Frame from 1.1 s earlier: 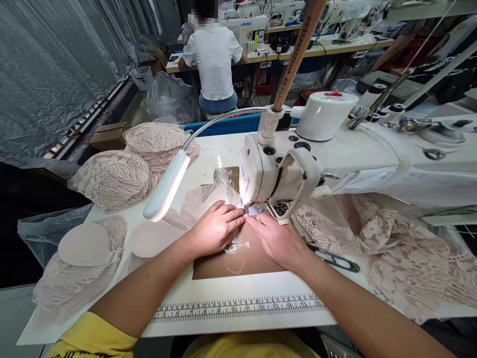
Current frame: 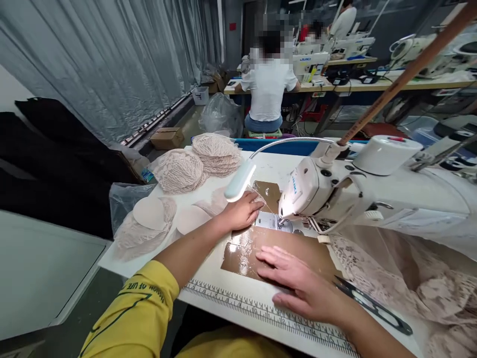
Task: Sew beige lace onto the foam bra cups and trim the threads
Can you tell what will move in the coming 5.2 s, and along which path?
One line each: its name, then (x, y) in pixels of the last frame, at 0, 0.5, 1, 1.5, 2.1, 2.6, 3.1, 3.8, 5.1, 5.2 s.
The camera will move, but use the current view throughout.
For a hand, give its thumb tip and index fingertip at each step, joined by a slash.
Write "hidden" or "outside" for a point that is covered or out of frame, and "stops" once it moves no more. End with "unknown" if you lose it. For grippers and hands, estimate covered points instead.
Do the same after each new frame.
foam bra cup with beige lace: (192, 221) (189, 242) (252, 296) (262, 283) (264, 270) (266, 268) (258, 261) (252, 245) (252, 238) (251, 238)
left hand: (258, 211)/(264, 205) (196, 219)/(198, 222) (271, 273)/(267, 267) (272, 257)/(262, 242) (270, 235)/(273, 236) (278, 250)/(281, 242) (271, 246)/(278, 227) (274, 244)/(280, 239) (275, 244)/(285, 233) (275, 242)/(285, 233)
right hand: (274, 299)/(256, 275) (281, 308)/(266, 298) (277, 282)/(266, 246) (285, 273)/(271, 241) (286, 256)/(278, 241) (283, 253)/(278, 236) (281, 248)/(279, 231) (295, 248)/(278, 238) (294, 245)/(279, 230) (294, 245)/(279, 230)

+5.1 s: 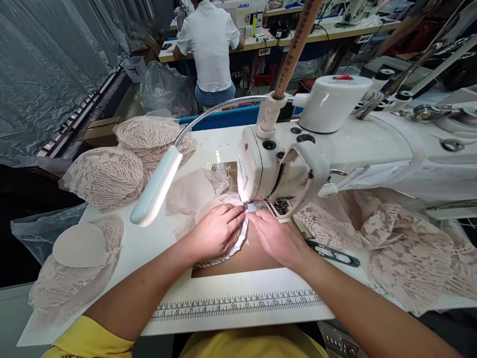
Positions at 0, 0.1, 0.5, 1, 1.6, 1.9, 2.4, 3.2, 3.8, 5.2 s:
foam bra cup with beige lace: (220, 231) (220, 231) (221, 228) (220, 220) (218, 212) stops
left hand: (242, 231)/(250, 215) (242, 229)/(250, 215) (240, 227)/(249, 216) (241, 223)/(247, 211) (242, 241)/(246, 217) (237, 231)/(247, 221) (238, 230)/(246, 219) (238, 228)/(245, 213) (237, 233)/(245, 219) (240, 234)/(248, 223)
right hand: (261, 224)/(245, 212) (261, 224)/(245, 213) (261, 223)/(246, 213) (260, 224)/(245, 216) (262, 225)/(246, 218) (260, 226)/(246, 220) (260, 227)/(246, 221) (261, 226)/(247, 223) (262, 235)/(248, 233) (261, 238)/(248, 238)

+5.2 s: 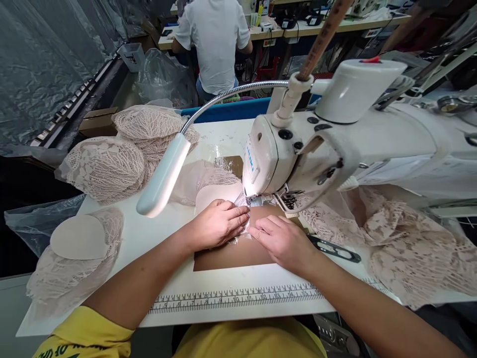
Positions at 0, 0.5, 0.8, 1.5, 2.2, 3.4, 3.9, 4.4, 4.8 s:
foam bra cup with beige lace: (220, 204) (220, 202) (221, 201) (217, 193) (211, 189) (227, 219) (229, 213) (225, 209) (228, 212)
left hand: (244, 228)/(252, 218) (245, 224)/(250, 214) (246, 223)/(251, 209) (238, 215)/(249, 208) (238, 213)/(241, 202) (247, 229)/(251, 211) (238, 221)/(235, 225) (235, 219)/(232, 227) (238, 236)/(240, 230)
right hand: (264, 233)/(251, 232) (266, 232)/(257, 236) (267, 228)/(255, 227) (268, 218)/(249, 207) (267, 219)/(251, 210) (264, 222)/(251, 218) (261, 222)/(248, 211) (258, 221)/(244, 212) (252, 226)/(255, 234)

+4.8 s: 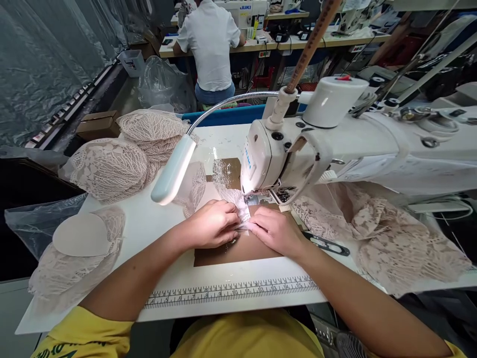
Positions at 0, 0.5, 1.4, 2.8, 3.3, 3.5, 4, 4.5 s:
foam bra cup with beige lace: (227, 210) (227, 208) (216, 195) (224, 243) (226, 263) (228, 269) (226, 259) (227, 266)
black thread snips: (327, 245) (327, 245) (327, 245) (329, 242) (272, 232) (250, 225) (257, 223) (257, 221)
left hand: (236, 231)/(238, 227) (243, 227)/(247, 208) (231, 213)/(244, 203) (227, 214)/(225, 199) (237, 230)/(230, 232) (237, 240)/(234, 236) (211, 216)/(215, 212) (241, 236)/(237, 233)
right hand: (250, 223)/(253, 230) (254, 223)/(251, 226) (253, 218)/(246, 207) (329, 245)/(319, 237) (261, 236)/(252, 221) (239, 231)/(243, 233) (245, 230)/(245, 235) (250, 224)/(241, 221)

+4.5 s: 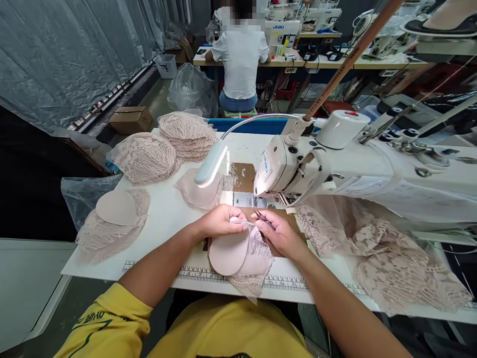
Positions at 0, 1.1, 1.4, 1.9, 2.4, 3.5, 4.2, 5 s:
foam bra cup with beige lace: (233, 253) (236, 255) (235, 257) (238, 257) (238, 259) (246, 256) (245, 265) (248, 267)
black thread snips: (265, 220) (262, 227) (258, 228) (261, 227) (257, 228) (265, 223) (261, 226) (264, 233)
left hand: (249, 229)/(245, 228) (250, 230)/(252, 228) (253, 232)/(240, 237) (250, 234)/(243, 233) (251, 234)/(234, 235) (226, 228)/(224, 226) (246, 231)/(243, 235) (232, 205)/(226, 211)
right hand: (258, 221)/(250, 218) (256, 228)/(249, 224) (252, 229)/(245, 226) (252, 229)/(248, 222) (249, 230)/(243, 226) (259, 230)/(261, 233) (258, 227)/(249, 219) (252, 236)/(247, 221)

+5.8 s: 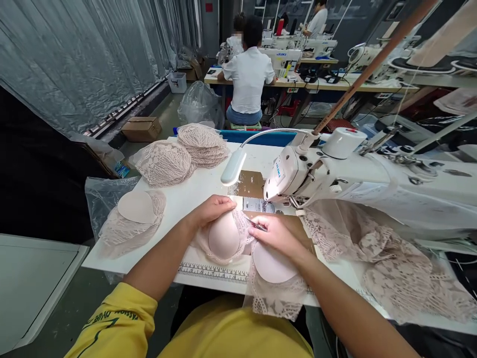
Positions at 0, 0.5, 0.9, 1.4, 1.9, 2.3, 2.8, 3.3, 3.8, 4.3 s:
foam bra cup with beige lace: (224, 237) (227, 247) (228, 249) (231, 250) (236, 252) (231, 248) (232, 246) (233, 246) (233, 248) (232, 251)
left hand: (238, 203)/(230, 212) (253, 228)/(248, 225) (250, 227)/(248, 228) (252, 227)/(249, 231) (231, 235)/(231, 230) (242, 224)/(239, 223) (251, 224)/(247, 226) unknown
right hand: (248, 228)/(249, 230) (251, 225)/(247, 225) (260, 222)/(252, 217) (255, 224)/(249, 224) (253, 227)/(258, 235) (248, 223)/(248, 225) (258, 218)/(251, 213) (254, 223)/(249, 220) (253, 224)/(249, 223) (265, 219)/(263, 217)

